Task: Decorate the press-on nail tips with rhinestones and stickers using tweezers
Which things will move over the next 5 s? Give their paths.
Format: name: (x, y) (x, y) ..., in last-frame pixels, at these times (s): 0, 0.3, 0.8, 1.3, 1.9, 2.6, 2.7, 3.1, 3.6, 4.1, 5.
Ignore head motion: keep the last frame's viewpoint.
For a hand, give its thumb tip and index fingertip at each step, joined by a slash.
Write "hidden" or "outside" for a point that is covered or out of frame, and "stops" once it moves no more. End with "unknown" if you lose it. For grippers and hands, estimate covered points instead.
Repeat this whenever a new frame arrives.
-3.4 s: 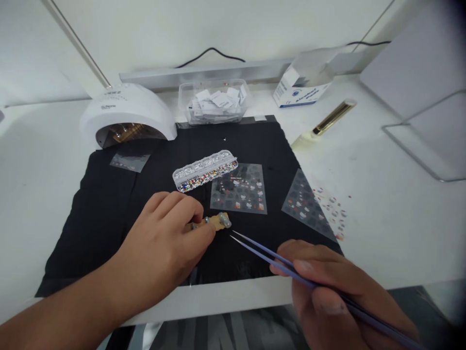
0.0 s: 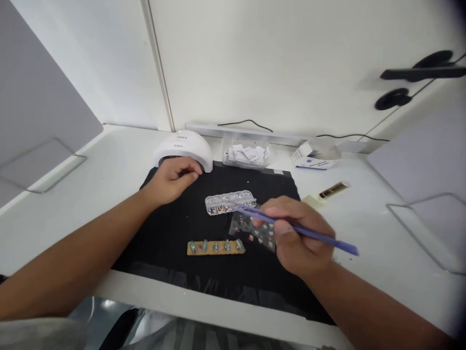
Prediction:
purple tweezers: (295, 227) (260, 227) (254, 223) (254, 226) (255, 227) (257, 232) (259, 236) (265, 252) (239, 257) stops
blue rhinestone: hidden hidden hidden hidden hidden (216, 216) (216, 218) (213, 225) (206, 239) hidden hidden
left hand: (195, 176)/(197, 179) (202, 205)/(209, 198) (211, 214)/(218, 199) (212, 214)/(219, 202) (211, 215)/(221, 198) (208, 213)/(221, 198) (206, 212)/(222, 197) (198, 211)/(217, 193) (192, 233)/(202, 228) (196, 255)/(203, 249) (203, 252)/(206, 249)
right hand: (273, 221)/(262, 214) (246, 223)/(239, 221) (239, 219)/(232, 218) (238, 222)/(232, 221) (238, 222)/(232, 222) (248, 230)/(239, 229) (250, 232)/(242, 232) (249, 244)/(240, 245) (244, 255)/(241, 262) (233, 248)/(241, 263) (234, 255)/(241, 264)

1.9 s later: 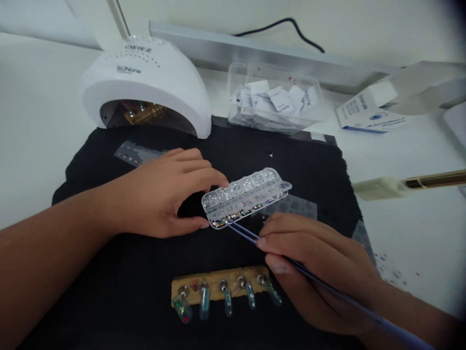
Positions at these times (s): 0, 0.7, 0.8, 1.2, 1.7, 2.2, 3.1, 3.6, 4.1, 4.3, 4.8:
purple tweezers: (320, 281) (336, 305) (348, 323) hidden outside outside outside outside (392, 328) (390, 288) (353, 250)
blue rhinestone: hidden (220, 235) (223, 245) (221, 289) (203, 321) hidden hidden hidden hidden hidden hidden
tiny silver-gold rhinestone: hidden hidden hidden hidden hidden hidden hidden hidden (231, 278) (237, 269) (241, 255)
left hand: (209, 220)/(226, 189) (203, 215)/(227, 189) (199, 213)/(228, 187) (182, 230)/(225, 191) (171, 296)/(194, 288) (184, 333)/(198, 319) (198, 312)/(203, 307) (195, 312)/(209, 310) (193, 313)/(207, 311) (195, 313)/(207, 309) (194, 321)/(211, 311)
right hand: (268, 248)/(257, 254) (298, 278)/(283, 283) (307, 288)/(293, 297) (320, 346)/outside outside outside outside outside (331, 326)/(318, 335) (354, 277)/(331, 282) (352, 229)/(334, 240)

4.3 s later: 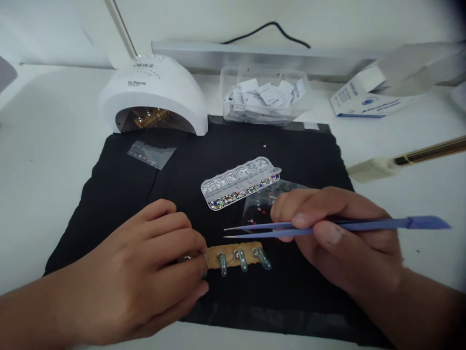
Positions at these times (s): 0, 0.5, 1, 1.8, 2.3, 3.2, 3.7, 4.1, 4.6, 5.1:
purple tweezers: (335, 227) (314, 207) (298, 208) (294, 229) hidden (296, 320) (298, 323) (309, 325) (345, 278) (293, 233)
tiny silver-gold rhinestone: (225, 229) (229, 220) (226, 223) (219, 241) (218, 246) (215, 255) (209, 255) (211, 259) (210, 232) (210, 232)
left hand: (197, 274)/(207, 271) (195, 278)/(209, 270) (190, 253)/(201, 239) (214, 253)/(215, 261) (206, 252)/(213, 259) (209, 257)/(212, 272) (204, 256)/(210, 273) (192, 247)/(203, 253) (183, 251)/(190, 244) (182, 269)/(178, 260)
right hand: (313, 225)/(295, 230) (314, 191)/(301, 201) (309, 188)/(293, 204) (301, 212)/(285, 223) unknown

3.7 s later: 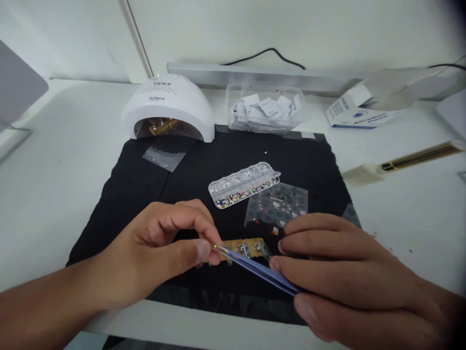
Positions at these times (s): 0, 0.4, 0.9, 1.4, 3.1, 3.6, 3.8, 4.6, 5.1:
purple tweezers: (293, 289) (303, 295) (330, 253) (290, 225) (299, 230) (311, 227) (317, 226) (336, 222) (332, 203)
tiny silver-gold rhinestone: (216, 247) (218, 250) (217, 226) (217, 226) (222, 252) (216, 246) (213, 230) (207, 192) (207, 192)
left hand: (215, 241)/(220, 255) (205, 234)/(214, 239) (194, 241)/(201, 234) (190, 261)/(188, 253) (210, 251)/(223, 262) (211, 246)/(207, 252) (212, 244)/(211, 251) (180, 168)/(176, 173) (120, 142)/(95, 83)
right hand: (311, 309)/(309, 309) (322, 323)/(315, 328) (304, 256)/(287, 256) (262, 227)/(255, 230) (296, 226)/(283, 232) unknown

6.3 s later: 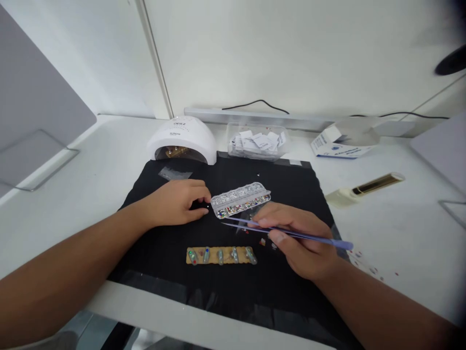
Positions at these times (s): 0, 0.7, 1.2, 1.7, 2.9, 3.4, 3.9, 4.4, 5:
purple tweezers: (288, 233) (282, 227) (291, 227) (287, 260) (277, 255) (277, 256) (282, 258) (276, 255) (276, 254)
tiny silver-gold rhinestone: (208, 205) hidden hidden (215, 219) (215, 221) (215, 220) (211, 255) (210, 259) hidden
left hand: (206, 208)/(208, 205) (204, 207)/(210, 211) (208, 204)/(205, 211) (217, 208)/(212, 219) (220, 211)/(218, 222) (216, 208)/(219, 217) (189, 228)/(195, 224) (205, 268)/(208, 254) (203, 268)/(204, 259)
right hand: (268, 230)/(257, 228) (263, 227)/(251, 222) (272, 225)/(260, 215) (260, 254)/(251, 255) (258, 254)/(257, 253) (264, 256)/(259, 256) (265, 260)/(251, 263) (257, 258)/(249, 260) (254, 259)/(247, 262)

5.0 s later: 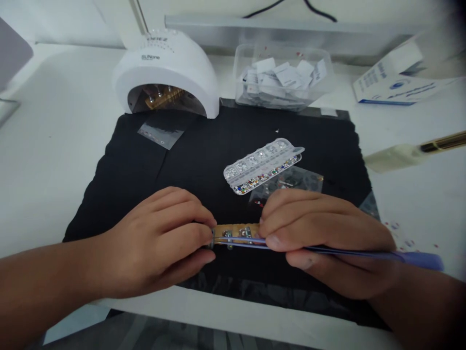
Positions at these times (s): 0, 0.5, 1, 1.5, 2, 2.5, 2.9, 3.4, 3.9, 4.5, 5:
purple tweezers: (328, 251) (329, 250) (327, 245) (327, 243) (329, 243) (331, 241) (331, 244) stops
right hand: (287, 257)/(272, 256) (287, 252)/(269, 251) (284, 249)/(267, 245) (289, 249)/(271, 248) (289, 247)/(274, 250) (291, 251)/(274, 247) (286, 250)/(273, 252) (287, 250)/(274, 251) (289, 249)/(273, 249) (291, 246)/(274, 252) (291, 243)/(273, 249)

